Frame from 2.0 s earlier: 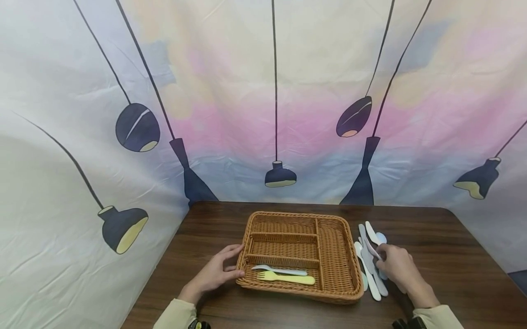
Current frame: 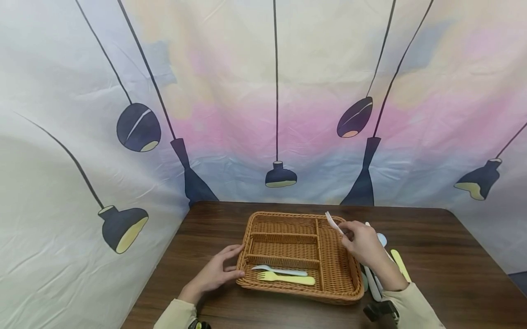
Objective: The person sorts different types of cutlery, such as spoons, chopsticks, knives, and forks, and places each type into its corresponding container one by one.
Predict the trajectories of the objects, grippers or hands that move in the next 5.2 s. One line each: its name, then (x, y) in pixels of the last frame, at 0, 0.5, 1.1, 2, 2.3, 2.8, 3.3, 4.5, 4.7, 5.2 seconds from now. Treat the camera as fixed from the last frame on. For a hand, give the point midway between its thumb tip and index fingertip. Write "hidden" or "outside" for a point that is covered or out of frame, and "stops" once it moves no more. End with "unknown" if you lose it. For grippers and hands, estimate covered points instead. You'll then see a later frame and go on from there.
pink plastic fork: (341, 231) (325, 234) (308, 239) (286, 244) (282, 248) (276, 260) (276, 282) stops
right hand: (335, 233) (318, 235) (301, 239) (279, 246) (274, 250) (269, 259) (271, 258) (308, 239) (314, 237) (327, 235)

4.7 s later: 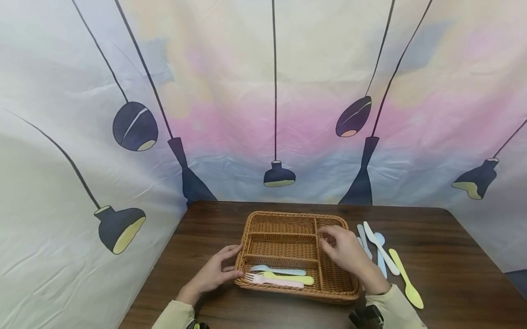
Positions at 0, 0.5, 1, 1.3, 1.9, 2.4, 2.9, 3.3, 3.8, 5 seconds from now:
white plastic spoon: (367, 270) (367, 270) (367, 270) (367, 270) (367, 270) (367, 270) (367, 270) (370, 274) (368, 264) (371, 259)
right hand: (313, 237) (326, 235) (338, 236) (344, 238) (356, 248) (355, 256) (355, 258) (356, 260) (358, 264) (361, 257)

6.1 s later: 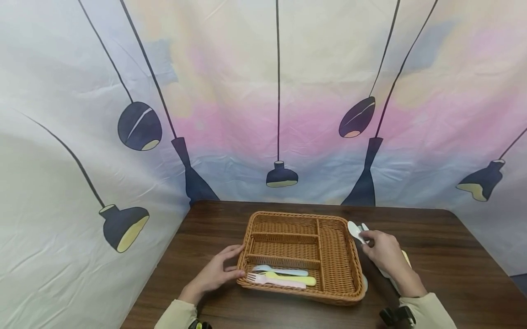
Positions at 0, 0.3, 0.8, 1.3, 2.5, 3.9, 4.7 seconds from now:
white plastic spoon: (366, 243) (355, 239) (335, 234) (323, 233) (296, 231) (283, 252) (283, 252)
right hand: (356, 241) (345, 237) (325, 231) (312, 230) (284, 231) (276, 236) (299, 226)

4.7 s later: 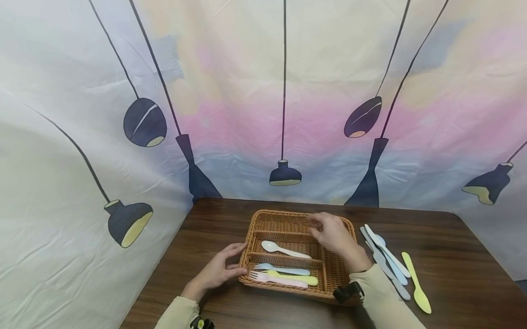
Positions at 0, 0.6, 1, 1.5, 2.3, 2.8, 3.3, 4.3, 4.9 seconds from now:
light blue plastic spoon: (392, 260) (392, 260) (392, 260) (392, 260) (392, 260) (392, 247) (390, 253) (385, 243) (369, 231)
right hand: (301, 226) (330, 222) (353, 227) (371, 236) (379, 251) (385, 257) (386, 260) (379, 241) (363, 231)

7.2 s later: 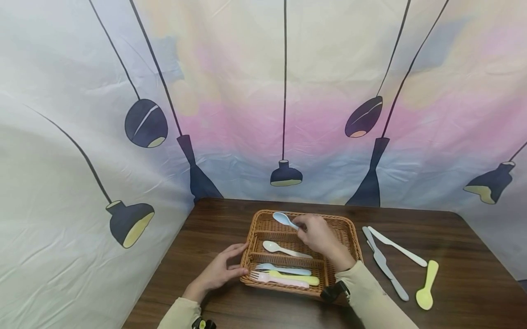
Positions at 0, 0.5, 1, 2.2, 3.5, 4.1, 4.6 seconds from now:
light blue plastic spoon: (296, 227) (291, 246) stops
right hand: (288, 228) (283, 231) (287, 231) (316, 225) (379, 239) (403, 253) (412, 263)

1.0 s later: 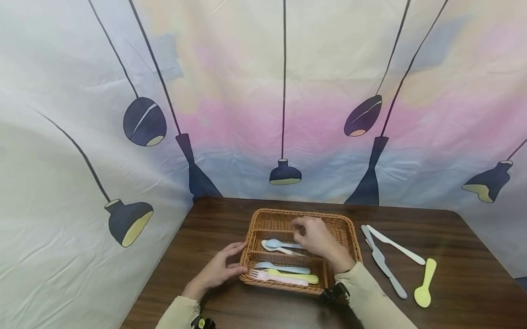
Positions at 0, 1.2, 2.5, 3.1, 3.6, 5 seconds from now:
yellow plastic spoon: (427, 282) (427, 282) (427, 282) (427, 282) (427, 282) (442, 286)
right hand: (286, 230) (315, 224) (378, 238) (402, 251) (410, 261) (429, 274)

